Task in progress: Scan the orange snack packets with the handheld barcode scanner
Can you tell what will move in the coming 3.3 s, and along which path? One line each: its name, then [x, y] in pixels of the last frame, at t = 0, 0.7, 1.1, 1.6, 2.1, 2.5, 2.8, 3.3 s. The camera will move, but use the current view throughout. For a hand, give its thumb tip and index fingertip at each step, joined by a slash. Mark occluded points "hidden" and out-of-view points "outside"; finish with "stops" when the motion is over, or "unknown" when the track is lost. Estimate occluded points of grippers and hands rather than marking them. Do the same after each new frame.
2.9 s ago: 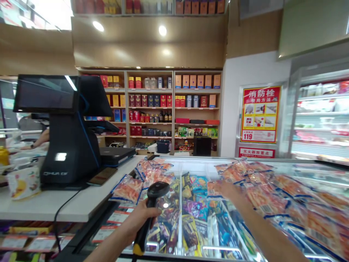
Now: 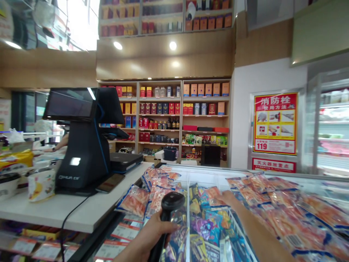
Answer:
black handheld barcode scanner: [168, 215] [170, 214] [170, 212] [164, 204] [150, 198] [150, 198] [151, 201] [183, 212]
orange snack packet: hidden [204, 180] [202, 179] [201, 180] [168, 178] [168, 178] hidden hidden
orange snack packet: [159, 199] [159, 199] [159, 199] [159, 199] [159, 199] [159, 200] [155, 204] [151, 209]
left hand: [177, 223]/[176, 217] [180, 224]/[176, 222] [180, 224]/[177, 221] [174, 211]/[170, 208] [159, 204]/[155, 204] [158, 206]/[155, 204] [161, 207]/[158, 206] [194, 222]/[189, 218]

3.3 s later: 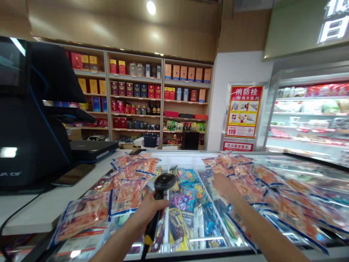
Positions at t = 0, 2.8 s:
black handheld barcode scanner: [160, 193] [144, 193]
left hand: [172, 201]/[167, 198] [155, 198]/[150, 195]
right hand: [212, 181]/[213, 176] [186, 156]/[188, 155]

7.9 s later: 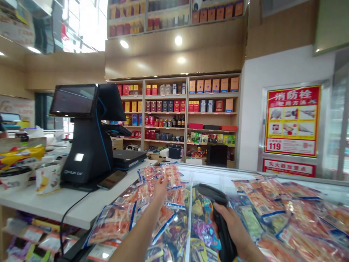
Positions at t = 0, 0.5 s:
black handheld barcode scanner: [219, 209] [276, 214]
right hand: [215, 203]/[212, 218] [269, 204]/[268, 214]

